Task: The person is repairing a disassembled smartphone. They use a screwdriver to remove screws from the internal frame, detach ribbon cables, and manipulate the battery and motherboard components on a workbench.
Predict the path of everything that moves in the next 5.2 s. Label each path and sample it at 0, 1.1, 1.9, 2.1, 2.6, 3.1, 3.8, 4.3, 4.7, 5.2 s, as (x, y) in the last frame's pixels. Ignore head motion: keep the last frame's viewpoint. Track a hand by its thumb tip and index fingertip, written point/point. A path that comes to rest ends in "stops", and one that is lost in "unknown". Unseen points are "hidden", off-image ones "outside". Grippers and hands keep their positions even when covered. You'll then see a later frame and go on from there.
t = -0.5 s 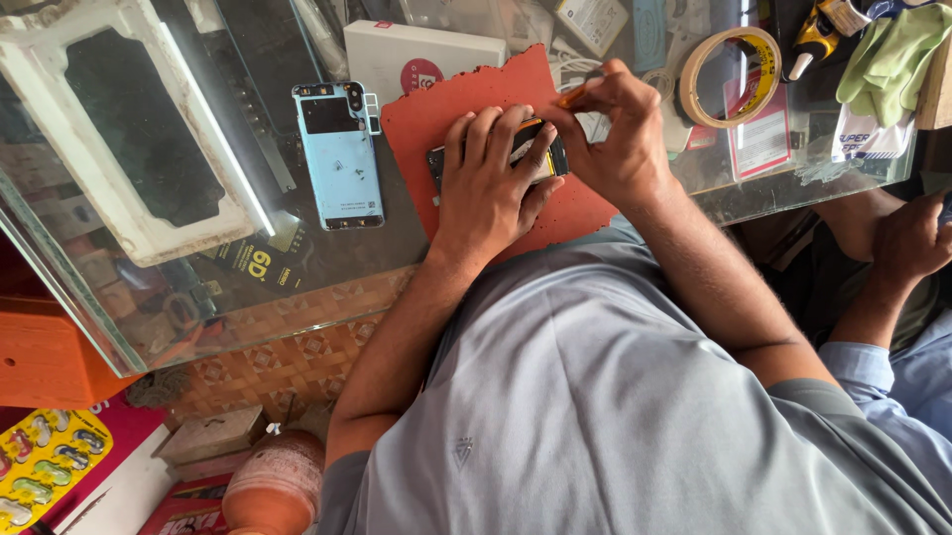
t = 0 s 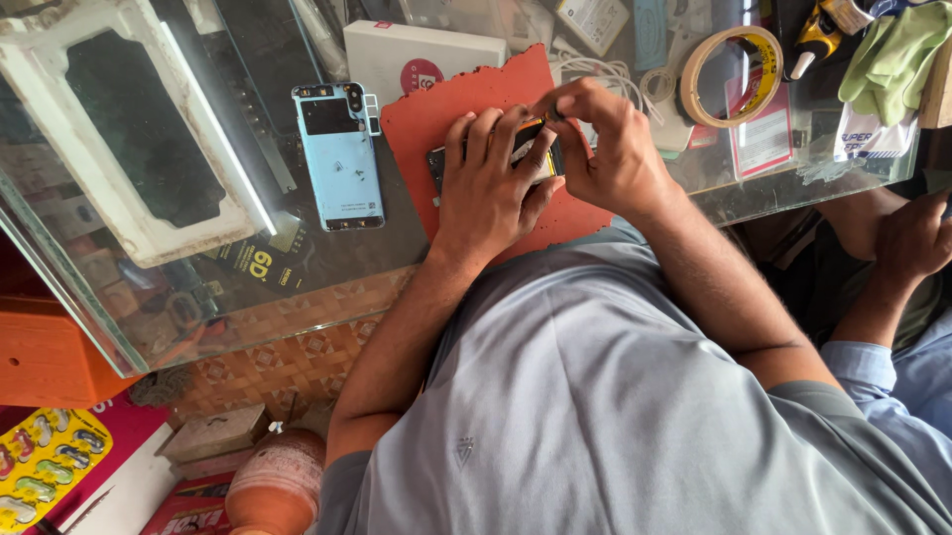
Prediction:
orange precision screwdriver: (550, 111) (664, 112) (662, 126) (619, 173) (563, 237) (548, 246) (521, 224) (502, 200) (488, 200) (486, 194)
left hand: (557, 181)/(546, 130) (328, 180)/(321, 179) (367, 193)/(353, 195) (427, 226)/(400, 218) (502, 242)/(461, 232) (496, 237)/(457, 235) (490, 217)/(451, 217) (469, 207)/(457, 206) (477, 203)/(456, 173) (479, 200)/(457, 158)
right hand: (557, 123)/(574, 104) (629, 130)/(716, 107) (626, 136)/(718, 115) (601, 181)/(679, 157) (533, 242)/(598, 233) (526, 249)/(579, 245) (516, 226)/(537, 231) (506, 205)/(508, 197) (493, 209)/(497, 196) (495, 219)/(505, 199)

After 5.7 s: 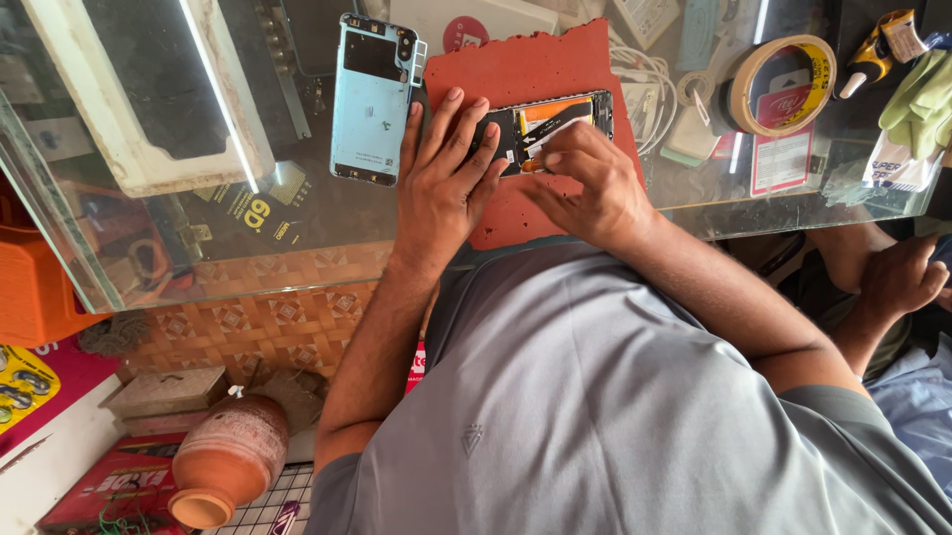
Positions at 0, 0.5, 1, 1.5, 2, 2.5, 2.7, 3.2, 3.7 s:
orange precision screwdriver: (534, 165) (536, 160) (535, 166) (544, 154) (589, 122) (604, 124) (609, 120) (621, 123) (569, 166)
left hand: (507, 159)/(497, 127) (504, 161)/(496, 122) (503, 161)/(486, 129) (361, 145)/(336, 122) (351, 73)/(344, 70) (342, 57)/(336, 61) (343, 52)/(333, 58) (435, 132)/(409, 126) (506, 173)/(470, 161)
right hand: (524, 182)/(548, 163) (518, 171)/(550, 158) (536, 192)/(558, 178) (562, 158)/(562, 113) (616, 149)/(596, 111) (626, 145)/(611, 115) (619, 140)/(607, 118) (588, 140)/(674, 91) (544, 177)/(619, 174)

